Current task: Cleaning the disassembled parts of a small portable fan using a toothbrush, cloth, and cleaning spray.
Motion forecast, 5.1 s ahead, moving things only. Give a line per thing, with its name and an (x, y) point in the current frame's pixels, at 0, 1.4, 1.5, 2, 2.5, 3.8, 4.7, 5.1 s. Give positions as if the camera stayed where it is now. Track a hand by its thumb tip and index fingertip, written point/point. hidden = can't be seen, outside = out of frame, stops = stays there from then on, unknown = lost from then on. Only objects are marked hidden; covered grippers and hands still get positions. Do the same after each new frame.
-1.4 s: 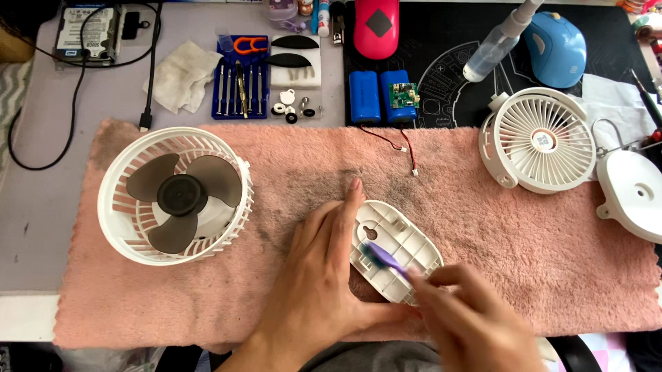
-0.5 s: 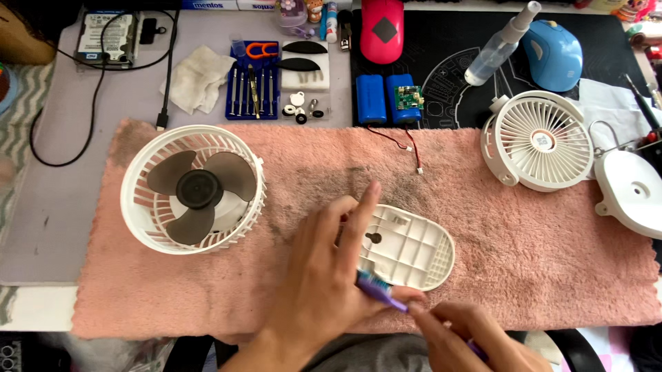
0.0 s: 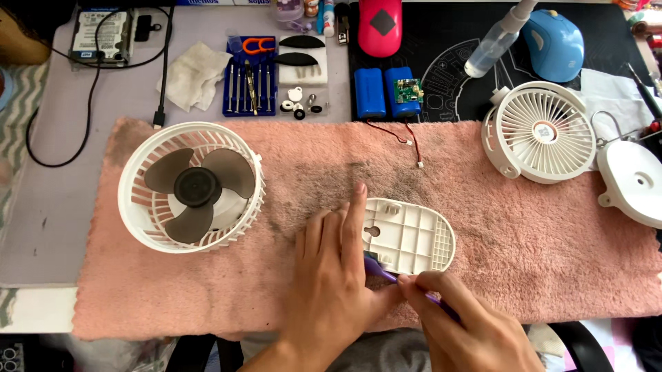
purple toothbrush: (419, 289) (464, 291) (491, 276) (477, 247) (488, 237) (499, 270) (507, 276) (471, 292)
left hand: (416, 271)/(358, 188) (424, 278)/(356, 192) (427, 276)/(361, 190) (415, 284)/(380, 198) (415, 283)/(379, 198) (408, 287)/(375, 203) (402, 287)/(377, 211) (408, 289)/(354, 216)
right hand: (436, 306)/(409, 286) (486, 313)/(449, 295) (516, 293)/(484, 274) (482, 260)/(453, 251) (486, 247)/(456, 242) (490, 289)/(461, 270) (494, 288)/(476, 273) (477, 304)/(454, 284)

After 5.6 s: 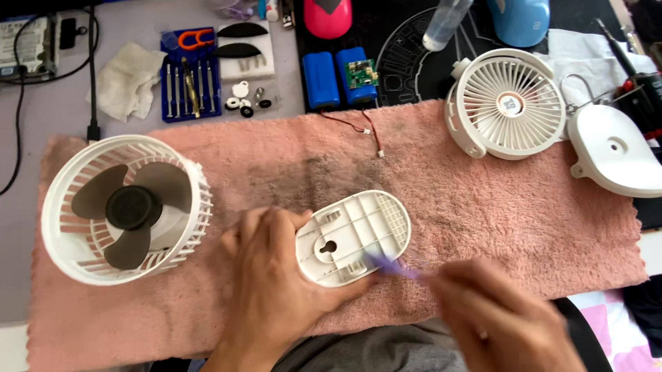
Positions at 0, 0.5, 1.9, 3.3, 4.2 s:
purple toothbrush: (434, 281) (430, 281) (412, 251) (388, 253) (381, 248)
left hand: (374, 286)/(302, 227) (380, 279)/(300, 222) (377, 275)/(304, 225) stops
right hand: (436, 298)/(419, 280) (434, 298)/(422, 283) (408, 260)/(409, 268) (382, 259)/(386, 270) (373, 251)/(373, 257)

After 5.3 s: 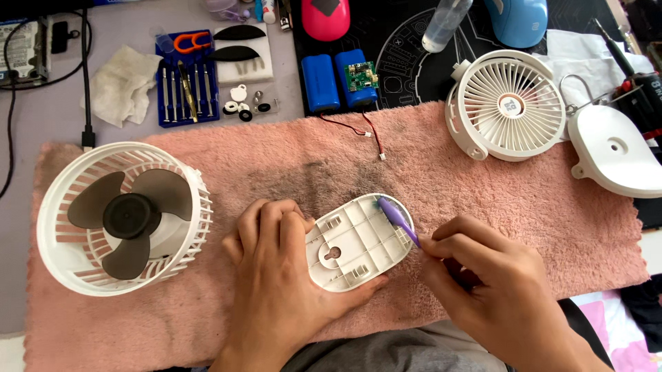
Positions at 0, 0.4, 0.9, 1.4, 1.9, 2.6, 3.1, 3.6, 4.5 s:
purple toothbrush: (428, 253) (426, 251) (425, 254) (435, 271) (443, 288) (426, 270) (441, 277) (437, 267) (433, 258)
right hand: (423, 256)/(424, 260) (419, 254)/(420, 258) (417, 259)/(425, 266) (432, 279)/(443, 291) (443, 291)/(452, 307) (423, 277)/(427, 283) (441, 281)/(452, 299) (431, 271)/(438, 281) (430, 264)/(432, 273)

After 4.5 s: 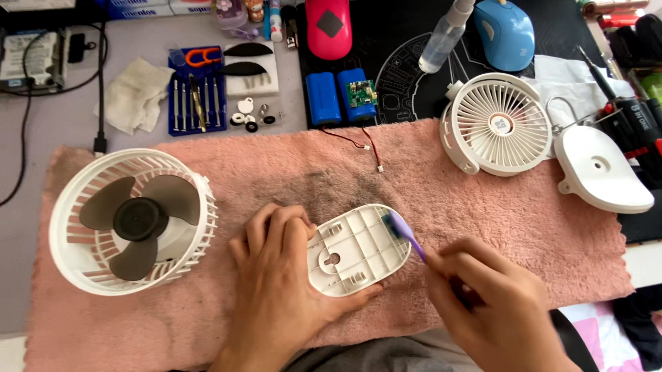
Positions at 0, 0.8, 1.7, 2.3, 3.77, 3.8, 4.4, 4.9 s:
purple toothbrush: (429, 263) (416, 291) (418, 284) (404, 272) (410, 282) (398, 293) (484, 222) (483, 216)
left hand: (382, 291)/(311, 242) (379, 291)/(310, 237) (378, 292)/(310, 240) (379, 286)/(311, 239) (382, 290)/(310, 240) (384, 290)/(311, 240) (379, 295)/(314, 228) (379, 308)/(326, 213)
right hand: (426, 270)/(428, 278) (416, 301)/(415, 306) (416, 293)/(420, 303) (397, 277)/(392, 280) (406, 292)/(404, 298) (397, 299)/(396, 306) (485, 232)/(482, 224) (465, 233)/(463, 213)

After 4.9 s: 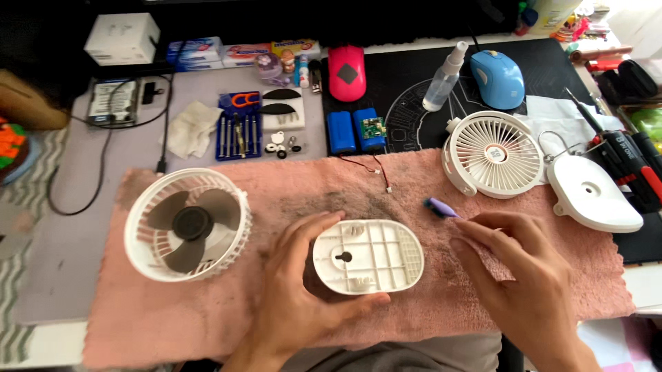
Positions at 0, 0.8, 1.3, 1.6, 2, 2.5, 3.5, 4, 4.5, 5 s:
white oval fan base plate: (368, 256) outside outside outside outside outside outside outside outside outside
purple toothbrush: (471, 224) (396, 262) hidden hidden hidden hidden hidden hidden hidden hidden
pink towel: (359, 250) (359, 250) (316, 245) (312, 247) (317, 246) (316, 245) (325, 239) (324, 242) stops
left hand: (382, 298)/(339, 218) outside outside outside outside/(6, 327) outside/(25, 331) outside/(30, 310) outside/(52, 323) outside/(34, 315) outside/(35, 314)
right hand: (458, 240)/(455, 223) outside outside outside outside/(75, 370) outside (118, 367)/(111, 357) (121, 369)/(113, 354) outside outside

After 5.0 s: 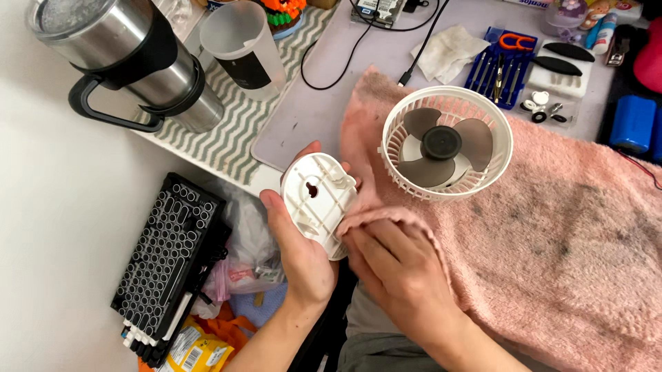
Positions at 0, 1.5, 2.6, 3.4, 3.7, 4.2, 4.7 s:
white oval fan base plate: (320, 206) (328, 212) (336, 205) (328, 202) (333, 202) (328, 212) (339, 217)
left hand: (262, 195)/(314, 150) (274, 197)/(326, 156) (293, 195)/(339, 152) (279, 190)/(328, 149) (285, 189)/(332, 147) (285, 195)/(326, 159) (283, 190)/(340, 155)
right hand: (350, 244)/(344, 233) (347, 255)/(342, 248) (362, 258)/(343, 239) (346, 260)/(340, 251) (349, 259)/(342, 245) (349, 261)/(347, 256) (389, 229)/(384, 222)

